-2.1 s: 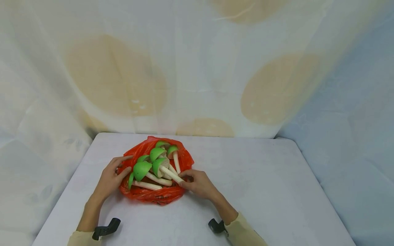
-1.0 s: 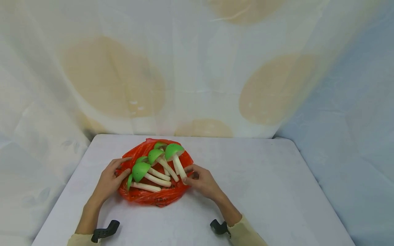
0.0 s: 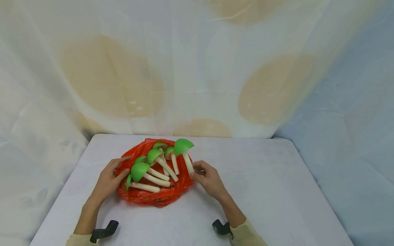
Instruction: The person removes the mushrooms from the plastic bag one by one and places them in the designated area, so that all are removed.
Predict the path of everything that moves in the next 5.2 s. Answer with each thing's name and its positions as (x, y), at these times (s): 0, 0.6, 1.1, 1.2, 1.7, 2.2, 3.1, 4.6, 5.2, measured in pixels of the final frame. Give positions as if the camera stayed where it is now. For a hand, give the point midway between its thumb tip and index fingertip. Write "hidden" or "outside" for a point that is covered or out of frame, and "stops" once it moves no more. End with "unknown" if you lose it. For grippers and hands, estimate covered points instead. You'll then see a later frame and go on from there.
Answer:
green-capped toy mushroom: (186, 156) (194, 155) (197, 155) (198, 154) (200, 155) (201, 159) (202, 162) stops
right hand: (191, 170) (196, 167) (199, 168) (200, 168) (200, 167) (203, 167) (204, 169) stops

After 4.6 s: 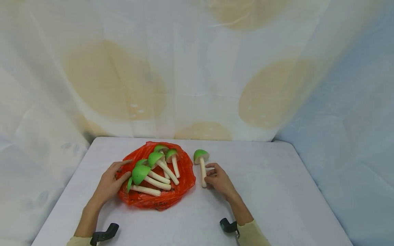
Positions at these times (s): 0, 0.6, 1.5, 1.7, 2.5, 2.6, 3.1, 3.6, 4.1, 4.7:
right hand: (206, 172) (206, 172) (205, 172) (205, 172) (204, 166) (203, 166) (194, 165) (188, 160) (178, 165) (173, 170)

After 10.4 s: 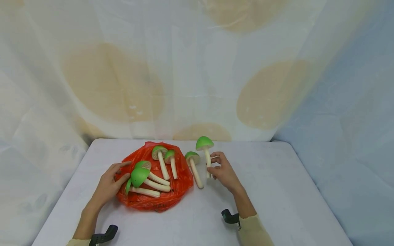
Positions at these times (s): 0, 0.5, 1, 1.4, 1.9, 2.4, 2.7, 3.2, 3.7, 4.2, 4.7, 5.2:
green-capped toy mushroom: (207, 154) (211, 160) (211, 163) stops
right hand: (210, 162) (213, 167) (214, 168) (214, 169) (213, 170) (213, 170) (213, 170) (210, 165) (194, 166) (184, 166) (168, 174) (166, 178)

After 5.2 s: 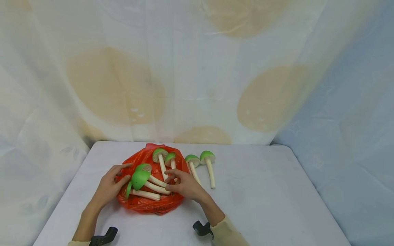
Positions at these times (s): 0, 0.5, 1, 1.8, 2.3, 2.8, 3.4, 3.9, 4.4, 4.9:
green-capped toy mushroom: (148, 184) (148, 184) (148, 185) (149, 186) (150, 188) (150, 188) (152, 184) (152, 180) (153, 179) (158, 176)
right hand: (166, 180) (163, 186) (162, 187) (162, 191) (161, 194) (162, 194) (162, 192) (161, 189) (162, 188) (166, 185)

